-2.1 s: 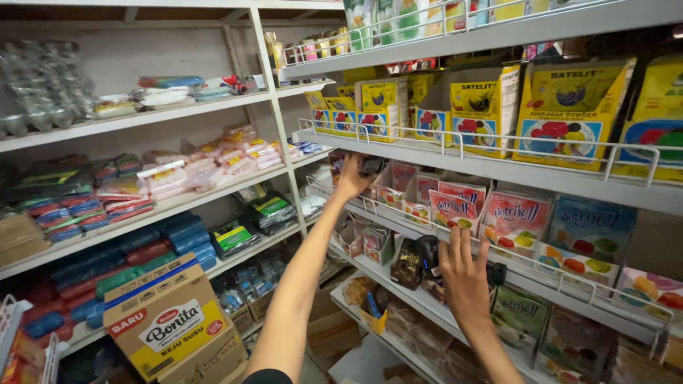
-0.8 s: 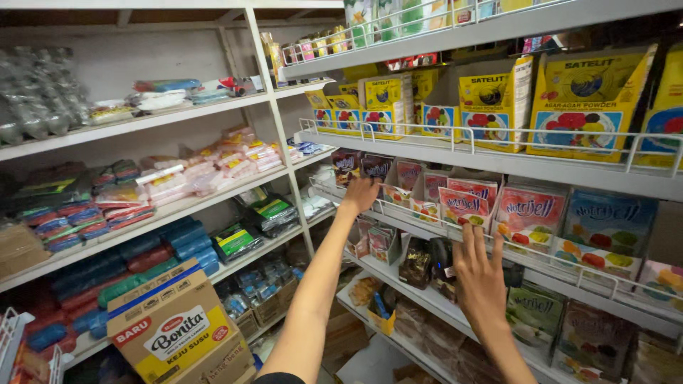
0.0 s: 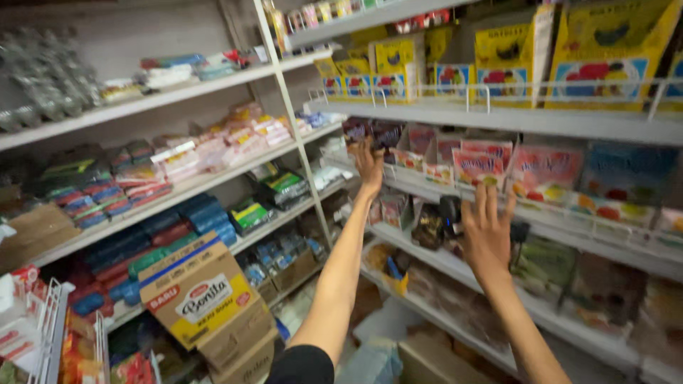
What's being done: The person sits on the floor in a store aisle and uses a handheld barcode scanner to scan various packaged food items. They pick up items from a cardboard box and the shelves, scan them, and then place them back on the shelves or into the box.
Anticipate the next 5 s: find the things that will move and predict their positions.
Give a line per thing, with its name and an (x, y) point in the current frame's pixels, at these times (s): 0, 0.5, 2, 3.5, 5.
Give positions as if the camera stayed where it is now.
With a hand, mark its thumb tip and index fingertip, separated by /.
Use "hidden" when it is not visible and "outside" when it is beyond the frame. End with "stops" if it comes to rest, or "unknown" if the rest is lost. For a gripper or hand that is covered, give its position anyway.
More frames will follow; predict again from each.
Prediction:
black handheld barcode scanner: (451, 214) (462, 215) outside outside (627, 273)
left hand: (383, 149)/(368, 135) (487, 326)/(473, 290) outside outside (533, 181)/(543, 159)
right hand: (465, 238)/(471, 202) (465, 239)/(476, 207) outside outside (642, 307)/(641, 254)

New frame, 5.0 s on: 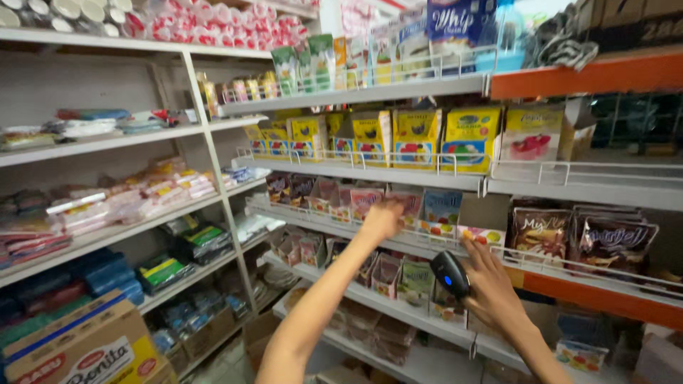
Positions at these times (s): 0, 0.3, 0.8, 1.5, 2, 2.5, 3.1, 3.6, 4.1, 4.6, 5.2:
black handheld barcode scanner: (450, 274) (454, 279) (449, 275) outside outside outside outside outside outside outside outside
pink Nutrijell display box of sachets: (403, 209) (407, 217) (406, 208) (484, 379) outside outside outside outside outside outside outside
left hand: (401, 222)/(405, 206) (407, 223)/(408, 212) (395, 193)/(395, 198) outside outside outside outside outside outside outside outside
right hand: (462, 297)/(455, 260) (460, 304)/(455, 266) (451, 296)/(457, 262) outside outside outside outside outside outside outside outside

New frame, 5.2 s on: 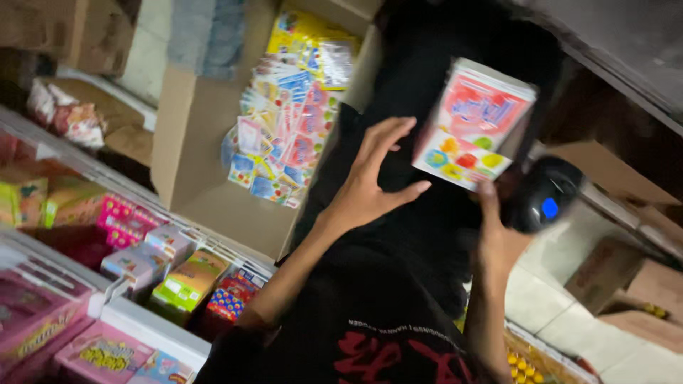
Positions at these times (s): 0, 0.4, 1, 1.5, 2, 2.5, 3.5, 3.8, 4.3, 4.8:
black handheld barcode scanner: (542, 195) (366, 228) (329, 168) (427, 182) (468, 202) (508, 220) (436, 199) (432, 183) (391, 214) (450, 217)
pink Nutrijell display box of sachets: (474, 126) (463, 91) stops
pink Nutrijell sachet: hidden (295, 111) (273, 105) (362, 148) (420, 184) (463, 227) (503, 217) (386, 164) (399, 149) (412, 191)
left hand: (421, 177)/(404, 116) (304, 105)/(287, 82) (262, 104)/(258, 97) (350, 136)/(352, 114) (392, 152)/(406, 143) (387, 140)/(406, 142) (391, 195)/(412, 135) (393, 175)/(398, 162) (389, 168)/(397, 152) (399, 142)/(410, 150)
right hand: (487, 183)/(501, 184) (338, 233)/(344, 225) (304, 187)/(313, 187) (378, 175)/(395, 172) (441, 216)/(475, 198) (475, 215)/(495, 203) (433, 233)/(478, 202) (401, 187)/(416, 176) (368, 226)/(381, 211) (414, 216)/(429, 215)

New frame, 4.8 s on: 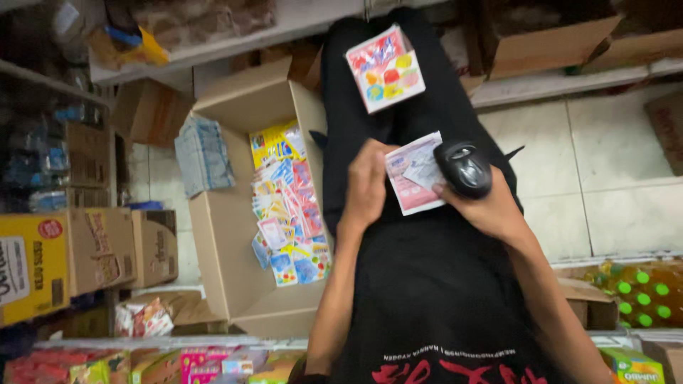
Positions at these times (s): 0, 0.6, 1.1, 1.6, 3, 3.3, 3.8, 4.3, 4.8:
black handheld barcode scanner: (463, 169) (517, 148) (494, 140) (484, 140) (434, 195) (437, 229) (376, 259) (389, 238) (463, 176)
pink Nutrijell display box of sachets: (385, 69) (398, 116) (398, 137) (396, 140) (392, 168) (388, 195) stops
pink Nutrijell sachet: (417, 173) (450, 145) (437, 186) (434, 176) hidden hidden hidden hidden hidden
pink Nutrijell sachet: hidden hidden hidden hidden hidden hidden (301, 185) (263, 168) (386, 150)
left hand: (376, 148)/(393, 149) (401, 167)/(410, 146) (402, 200)/(406, 187) (409, 192)/(393, 158) (356, 153)/(326, 112) (259, 172)/(257, 174) (304, 184)/(286, 178) (255, 179)/(248, 166) (377, 162)/(374, 153)
right hand: (435, 189)/(447, 181) (473, 165)/(486, 153) (474, 175)/(467, 157) (460, 173)/(460, 154) (438, 212)/(423, 170) (413, 242)/(413, 210) (361, 246)/(357, 219) (368, 246)/(365, 217) (415, 188)/(429, 174)

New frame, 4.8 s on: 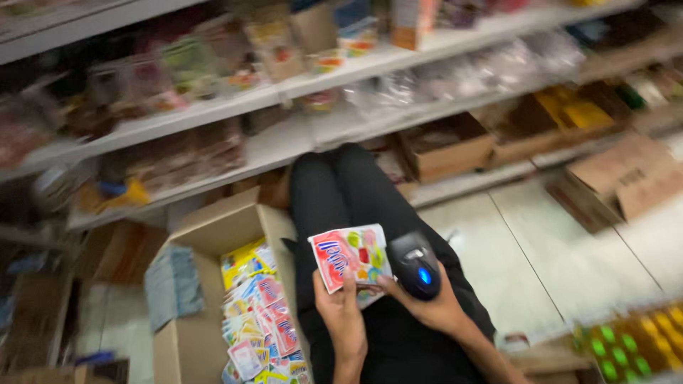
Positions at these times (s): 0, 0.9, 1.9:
black handheld barcode scanner: (415, 266) (445, 227) (415, 264)
pink Nutrijell display box of sachets: (368, 295) (355, 258) (353, 266)
pink Nutrijell sachet: (350, 257) (463, 210) (440, 226)
left hand: (344, 268)/(341, 261) (346, 283)/(342, 259) (392, 310)/(365, 265)
right hand: (381, 284)/(389, 270) (466, 259)/(454, 215) (421, 285)/(415, 256)

